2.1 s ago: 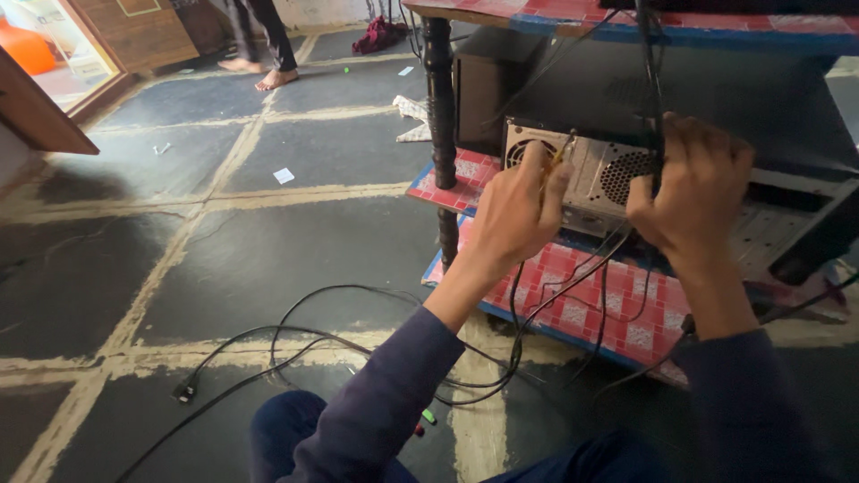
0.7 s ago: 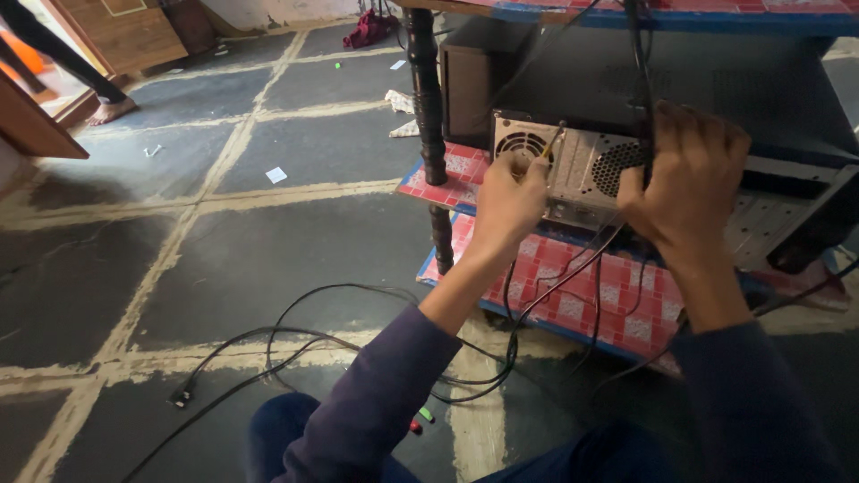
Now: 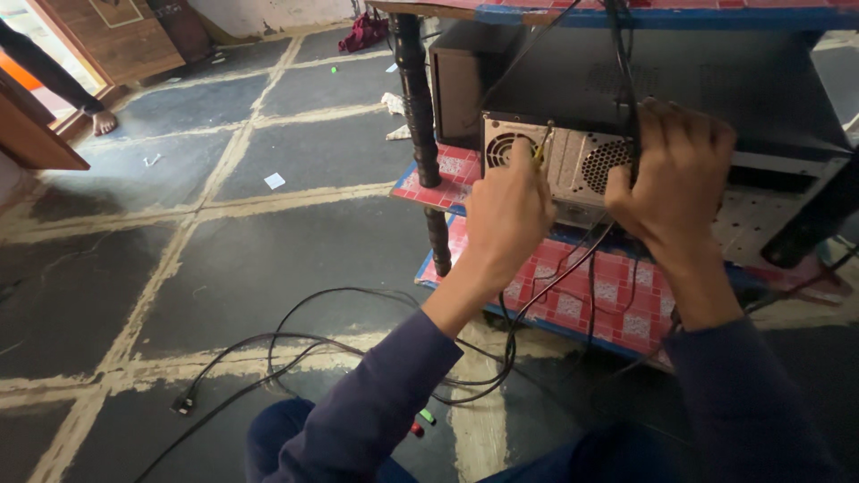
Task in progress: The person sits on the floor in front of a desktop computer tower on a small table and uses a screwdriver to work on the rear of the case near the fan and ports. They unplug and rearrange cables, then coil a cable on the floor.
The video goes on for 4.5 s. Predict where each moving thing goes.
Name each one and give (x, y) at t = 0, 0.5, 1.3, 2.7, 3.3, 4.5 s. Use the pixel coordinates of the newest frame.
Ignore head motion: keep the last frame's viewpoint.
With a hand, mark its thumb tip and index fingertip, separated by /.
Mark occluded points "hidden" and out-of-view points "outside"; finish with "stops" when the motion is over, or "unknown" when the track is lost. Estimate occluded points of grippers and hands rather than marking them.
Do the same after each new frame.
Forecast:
left hand: (543, 169)/(526, 166) (523, 155)/(523, 160) (542, 167)/(525, 162) (542, 173)/(530, 160) (525, 160)/(519, 160) (528, 187)/(532, 147)

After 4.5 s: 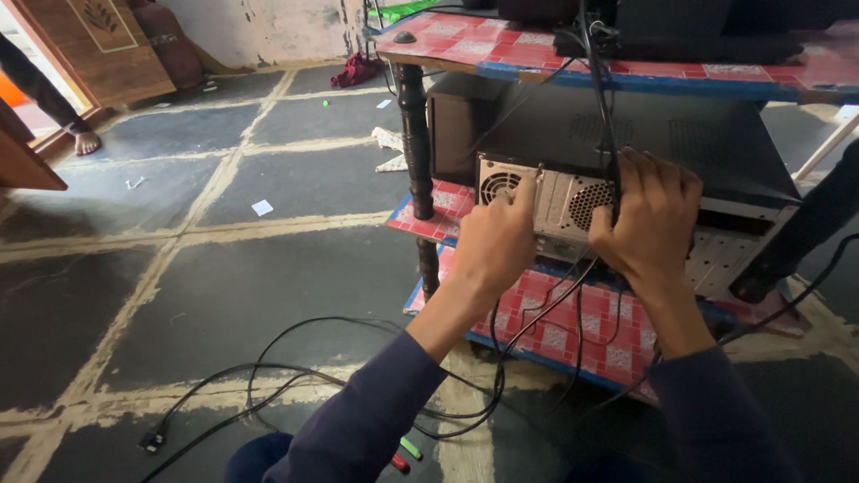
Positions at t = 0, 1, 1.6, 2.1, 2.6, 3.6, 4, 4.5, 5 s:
yellow-handled screwdriver: (532, 188) (526, 194) (524, 193) (540, 178) (528, 203) (413, 422) (412, 426) (458, 416) (486, 428)
left hand: (519, 223)/(524, 186) (528, 194)/(511, 189) (530, 202)/(515, 196) (535, 212)/(535, 195) (520, 213)/(512, 203) (409, 429)/(415, 421) (414, 430)/(418, 417) (458, 436)/(457, 416) (490, 445)/(486, 428)
right hand: (610, 210)/(624, 157) (609, 213)/(626, 155) (608, 210)/(622, 158) (604, 206)/(622, 161) (609, 213)/(624, 154) (498, 271)/(518, 231) (512, 328)/(563, 289) (465, 453)/(467, 428) (485, 463)/(482, 437)

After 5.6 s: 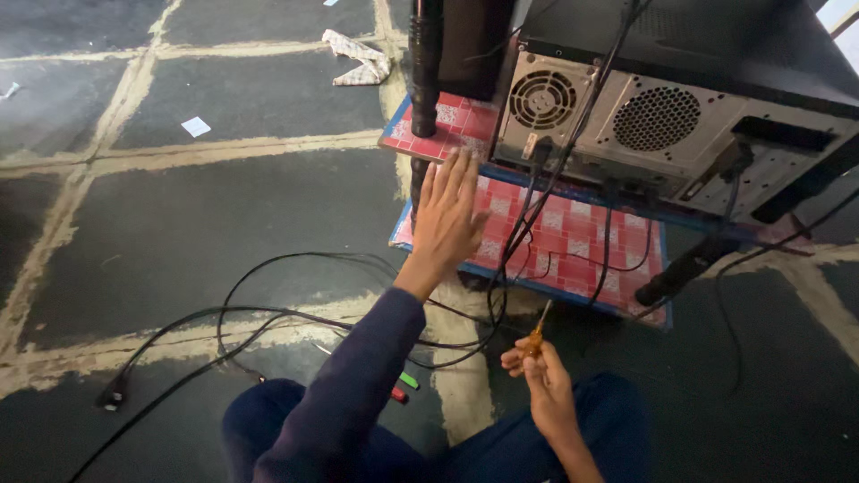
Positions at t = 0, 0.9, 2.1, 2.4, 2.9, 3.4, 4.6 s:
yellow-handled screwdriver: (536, 338) (591, 239) (611, 223) (819, 180) (829, 101) (845, 82) (600, 117)
left hand: (488, 213)/(473, 157) (488, 217)/(483, 160) (486, 215)/(478, 162) (483, 216)/(478, 159) (467, 167)/(463, 123) (483, 166)/(487, 123) (500, 158)/(484, 133)
right hand: (527, 358)/(518, 345) (561, 225)/(566, 227) (577, 219)/(579, 217) (779, 183)/(777, 171) (815, 135)/(824, 122) (812, 122)/(824, 109) (598, 137)/(610, 104)

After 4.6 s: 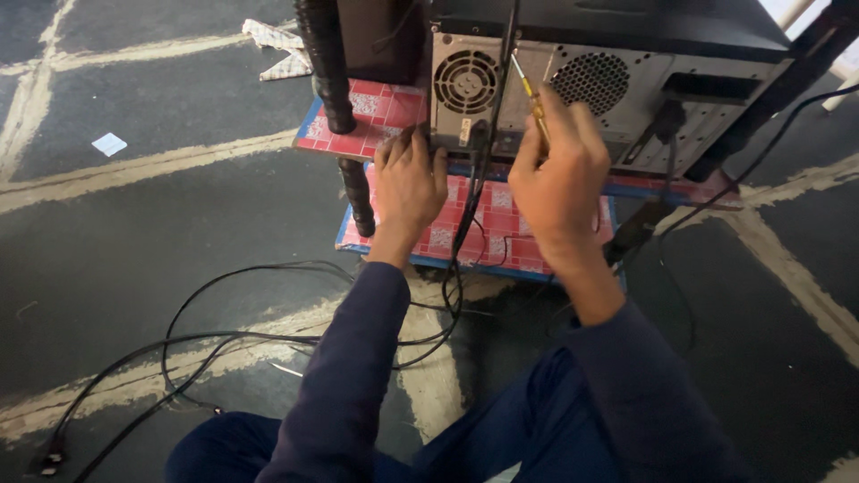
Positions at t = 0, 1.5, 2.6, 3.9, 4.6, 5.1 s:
yellow-handled screwdriver: (533, 98) (524, 88) (451, 103) stops
right hand: (534, 121)/(541, 83) (520, 99)/(527, 100) (442, 104)/(451, 84) stops

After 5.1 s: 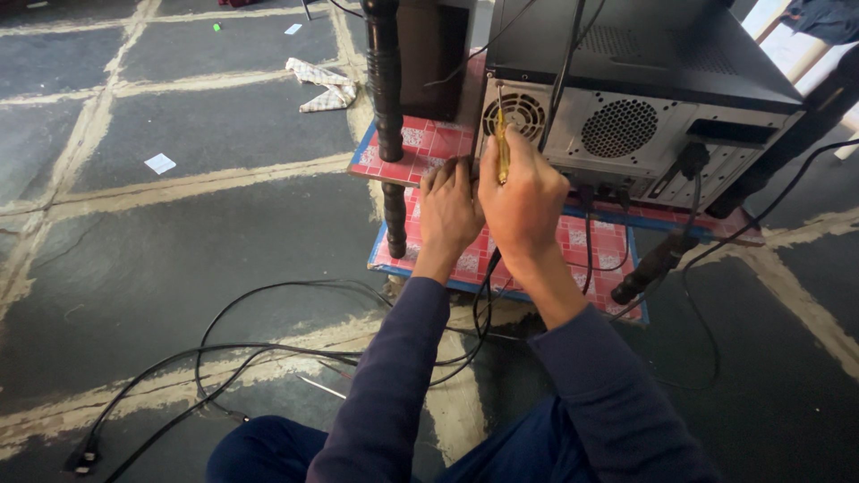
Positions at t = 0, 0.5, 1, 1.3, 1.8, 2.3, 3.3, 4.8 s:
yellow-handled screwdriver: (502, 140) (499, 132) (507, 122) (505, 116) (581, 195) (560, 249) (482, 206) (483, 210)
left hand: (479, 183)/(465, 157) (482, 186)/(470, 155) (477, 183)/(465, 157) (477, 183)/(465, 158) (484, 189)/(465, 161) (490, 208)/(463, 157) (443, 401)/(442, 389) (419, 199)/(439, 203)
right hand: (494, 139)/(507, 126) (490, 130)/(499, 130) (500, 117)/(508, 134) (504, 112)/(507, 128) (570, 206)/(589, 192) (553, 248)/(562, 240) (471, 208)/(483, 214) (474, 208)/(487, 216)

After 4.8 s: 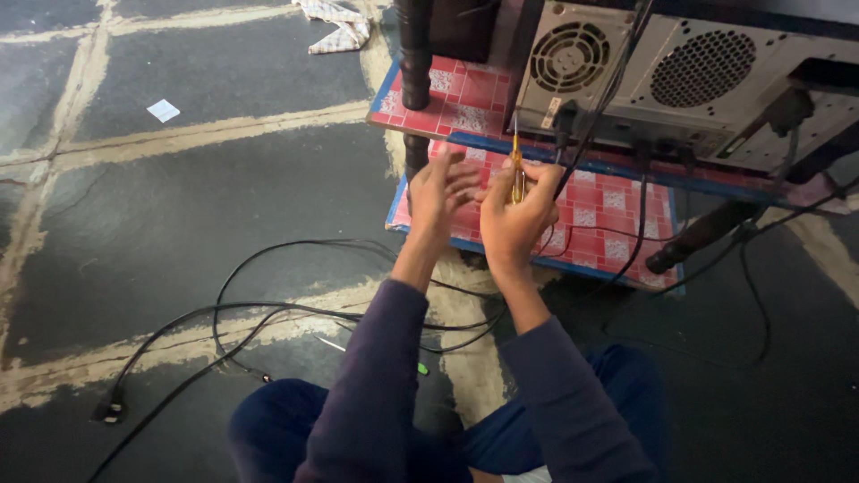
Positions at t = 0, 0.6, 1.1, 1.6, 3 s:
yellow-handled screwdriver: (517, 164) (514, 142) (545, 239) (611, 201) (632, 209)
left hand: (442, 152)/(463, 157) (474, 136)/(480, 157) (469, 132)/(474, 155) (481, 134)/(464, 158) (527, 165)/(509, 116)
right hand: (507, 162)/(521, 170) (513, 143)/(519, 162) (541, 245)/(556, 249) (607, 207)/(612, 208) (621, 218)/(641, 204)

